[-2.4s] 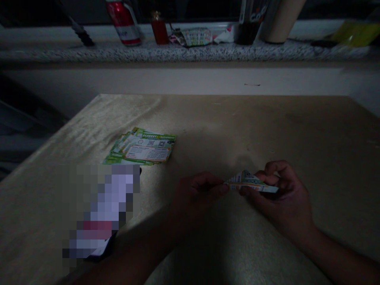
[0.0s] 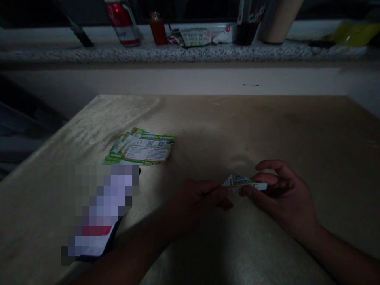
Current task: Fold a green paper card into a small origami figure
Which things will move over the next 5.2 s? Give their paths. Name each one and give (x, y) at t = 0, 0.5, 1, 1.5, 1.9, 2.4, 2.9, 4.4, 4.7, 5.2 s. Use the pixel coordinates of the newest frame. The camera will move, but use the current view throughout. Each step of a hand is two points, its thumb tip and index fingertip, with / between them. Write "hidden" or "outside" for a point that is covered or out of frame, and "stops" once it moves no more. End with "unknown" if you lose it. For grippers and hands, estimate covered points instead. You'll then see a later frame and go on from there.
small folded printed paper: (237, 184) (225, 183) (226, 185) (225, 188) (224, 190) (228, 197) (227, 195) (229, 190) (228, 190) (233, 194)
left hand: (228, 194)/(232, 203) (228, 192)/(232, 202) (228, 190)/(234, 206) (226, 194)/(232, 209) (230, 197)/(229, 218) (236, 203)/(231, 222) (232, 200)/(232, 214) (219, 192)/(220, 186) (219, 192)/(221, 187) (222, 199)/(225, 186)
right hand: (242, 189)/(256, 173) (244, 190)/(254, 186) (244, 189)/(242, 185) (240, 192)/(239, 193) (241, 199)/(243, 209) (241, 206)/(264, 223) (252, 193)/(259, 221) (242, 198)/(261, 214) (240, 197)/(260, 213) (243, 190)/(259, 211)

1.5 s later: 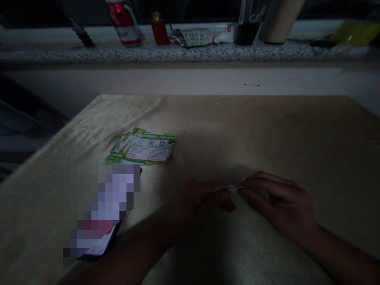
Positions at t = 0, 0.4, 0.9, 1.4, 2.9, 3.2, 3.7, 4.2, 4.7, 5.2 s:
small folded printed paper: (226, 188) (225, 190) (229, 197) (228, 195) (230, 190) (229, 190) (234, 194) (236, 196) (239, 200) (238, 199)
left hand: (228, 194)/(234, 209) (231, 197)/(230, 218) (237, 203)/(232, 222) (233, 200)/(233, 214) (220, 192)/(221, 186) (220, 192)/(222, 187) (223, 199)/(226, 186) (227, 209)/(237, 185) (232, 217)/(246, 192) (231, 215)/(241, 185)
right hand: (242, 192)/(240, 193) (242, 199)/(244, 209) (242, 206)/(265, 224) (253, 193)/(260, 221) (243, 198)/(263, 214) (241, 197)/(261, 213) (244, 190)/(260, 211) (244, 190)/(258, 211) (244, 190)/(252, 213) (245, 189)/(254, 213)

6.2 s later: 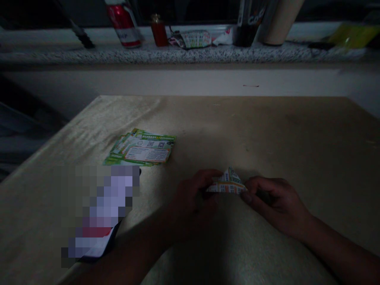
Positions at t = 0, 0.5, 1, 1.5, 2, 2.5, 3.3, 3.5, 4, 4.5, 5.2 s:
small folded printed paper: (228, 183) (228, 185) (232, 198) (236, 200) (236, 204) (236, 207) (234, 203) (235, 201) (233, 192) (233, 190) (229, 179)
left hand: (217, 198)/(223, 177) (221, 196)/(227, 179) (217, 189)/(228, 188) (231, 205)/(231, 206) (231, 207)/(233, 207) (232, 208)/(235, 211) (225, 206)/(226, 207) (223, 203)/(224, 205) (217, 193)/(218, 194) (217, 193)/(218, 195) (208, 186)/(217, 175)
right hand: (241, 194)/(255, 205) (242, 193)/(251, 205) (239, 209)/(236, 191) (245, 201)/(241, 204) (240, 205)/(236, 206) (241, 206)/(236, 209) (248, 201)/(245, 207) (250, 201)/(248, 204) (253, 197)/(252, 200) (253, 194)/(252, 197) (253, 188)/(249, 182)

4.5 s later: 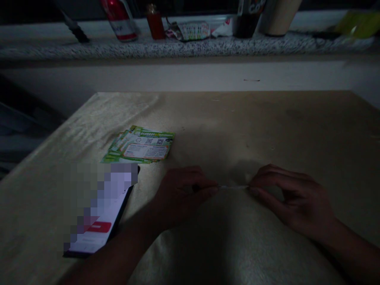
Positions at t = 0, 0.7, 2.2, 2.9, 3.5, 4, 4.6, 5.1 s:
small folded printed paper: (233, 187) (229, 175) (232, 187) (231, 191) (232, 194) (232, 201) (232, 203) (231, 206)
left hand: (216, 190)/(217, 192) (208, 182)/(217, 172) (226, 194)/(232, 192) (227, 193)/(225, 189) (229, 196)/(229, 198) (230, 197)/(229, 201) (233, 200)/(228, 202) (234, 201)/(229, 202)
right hand: (253, 191)/(252, 194) (253, 184)/(249, 178) (245, 198)/(233, 191) (239, 198)/(230, 192) (237, 195)/(235, 198) (238, 194)/(237, 201) (237, 197)/(236, 203) (237, 202)/(236, 176)

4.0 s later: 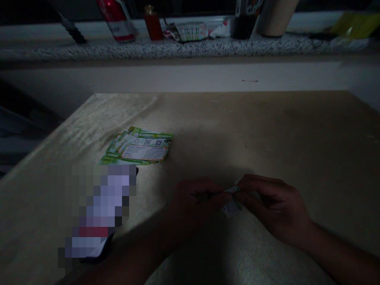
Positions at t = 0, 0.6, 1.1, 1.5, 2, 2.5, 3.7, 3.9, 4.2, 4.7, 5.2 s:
small folded printed paper: (231, 202) (231, 204) (230, 207) (229, 207) (229, 205) (228, 208) (231, 215) stops
left hand: (229, 198)/(228, 202) (231, 201)/(227, 203) (232, 202)/(228, 203) (231, 201)/(229, 205) (228, 199)/(226, 202) (228, 204)/(222, 207) (225, 206)/(223, 210) (224, 210)/(228, 207) (226, 210)/(226, 204) (223, 209)/(222, 214) (224, 204)/(218, 207)
right hand: (237, 195)/(235, 202) (236, 198)/(234, 204) (236, 203)/(234, 177) (234, 205)/(234, 184) (234, 204)/(238, 213) (234, 206)/(237, 214) (237, 203)/(233, 204) (238, 206)/(237, 215) (240, 206)/(231, 210) (239, 205)/(236, 207) (241, 202)/(238, 204)

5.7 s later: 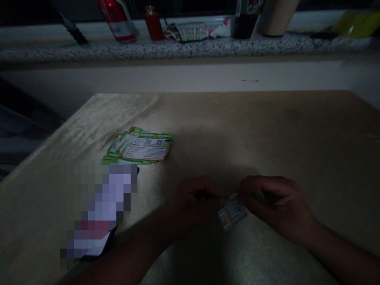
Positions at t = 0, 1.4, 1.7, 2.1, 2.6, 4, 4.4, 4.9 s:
small folded printed paper: (232, 212) (240, 196) (242, 198) (236, 206) (232, 212) (230, 206) (230, 201) (232, 203)
left hand: (225, 203)/(219, 205) (237, 206)/(231, 202) (235, 207)/(231, 207) (231, 211)/(228, 217) (233, 210)/(229, 218) (227, 200)/(223, 207) (226, 197)/(223, 202) (225, 201)/(223, 207)
right hand: (241, 198)/(239, 199) (239, 201)/(238, 206) (238, 205)/(241, 211) (237, 207)/(236, 203) (237, 204)/(242, 212) (233, 192)/(231, 186) (237, 193)/(233, 188) (238, 193)/(233, 196)

